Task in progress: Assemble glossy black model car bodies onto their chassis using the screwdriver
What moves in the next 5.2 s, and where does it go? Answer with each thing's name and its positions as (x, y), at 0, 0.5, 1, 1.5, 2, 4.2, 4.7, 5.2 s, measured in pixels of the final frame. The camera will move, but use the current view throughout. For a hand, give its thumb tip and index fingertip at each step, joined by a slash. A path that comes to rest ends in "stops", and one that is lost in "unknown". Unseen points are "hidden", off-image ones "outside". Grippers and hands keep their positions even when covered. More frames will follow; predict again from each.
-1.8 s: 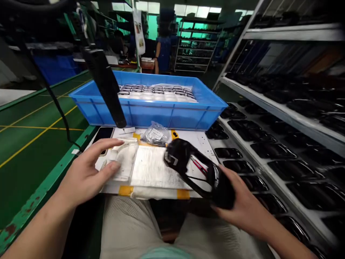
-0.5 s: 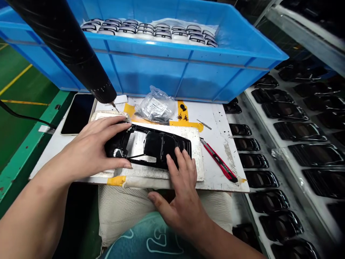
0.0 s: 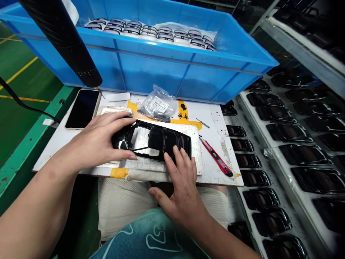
left hand: (138, 157)/(135, 120) (136, 157)/(135, 120) (136, 156)/(136, 121) (137, 155)/(137, 122) (134, 156)/(135, 122) (136, 149)/(134, 120) stops
right hand: (153, 186)/(165, 154) (149, 185)/(164, 153) (146, 184)/(162, 151) (153, 174)/(171, 141) (152, 161)/(166, 132) unknown

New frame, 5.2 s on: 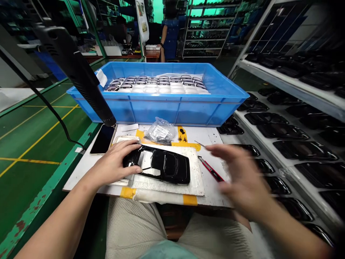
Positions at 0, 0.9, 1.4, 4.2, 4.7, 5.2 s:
glossy black model car body: (156, 164) (161, 158) (156, 161) (154, 155) (153, 159) (153, 163)
black-rimmed clear model windshield: hidden hidden hidden (164, 87) (165, 96) (169, 69)
left hand: (142, 169)/(140, 146) (131, 163)/(135, 147) (118, 144)/(125, 132) (116, 141)/(121, 144) unknown

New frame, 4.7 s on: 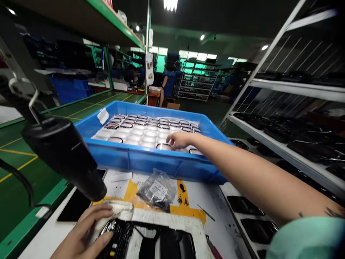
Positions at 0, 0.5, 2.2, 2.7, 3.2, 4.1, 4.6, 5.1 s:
glossy black model car body: (145, 255) outside outside outside outside (154, 257) (154, 257) (151, 257)
black-rimmed clear model windshield: (164, 147) (175, 138) outside outside hidden hidden hidden hidden
right hand: (169, 149)/(169, 145) (179, 143)/(184, 144) outside (220, 251)/(226, 257) (184, 257)/(181, 243) (179, 258)/(177, 246) (177, 255)/(171, 239) unknown

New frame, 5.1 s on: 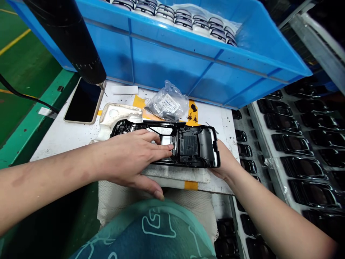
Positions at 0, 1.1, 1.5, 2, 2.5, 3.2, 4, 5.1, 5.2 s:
glossy black model car body: (166, 144) (155, 144) (157, 144) (157, 144) (161, 144) (160, 147) (162, 146) (157, 144) (157, 144)
black electric screwdriver: (70, 35) (70, 35) (70, 35) (70, 35) (70, 35) outside outside (223, 84) (232, 100)
left hand: (160, 197)/(173, 154) (162, 173)/(165, 155) (161, 176)/(165, 156) (160, 179)/(165, 156) (161, 183)/(163, 157) (162, 189)/(162, 156) (162, 185)/(166, 155) (162, 180)/(164, 158) (162, 181)/(165, 157)

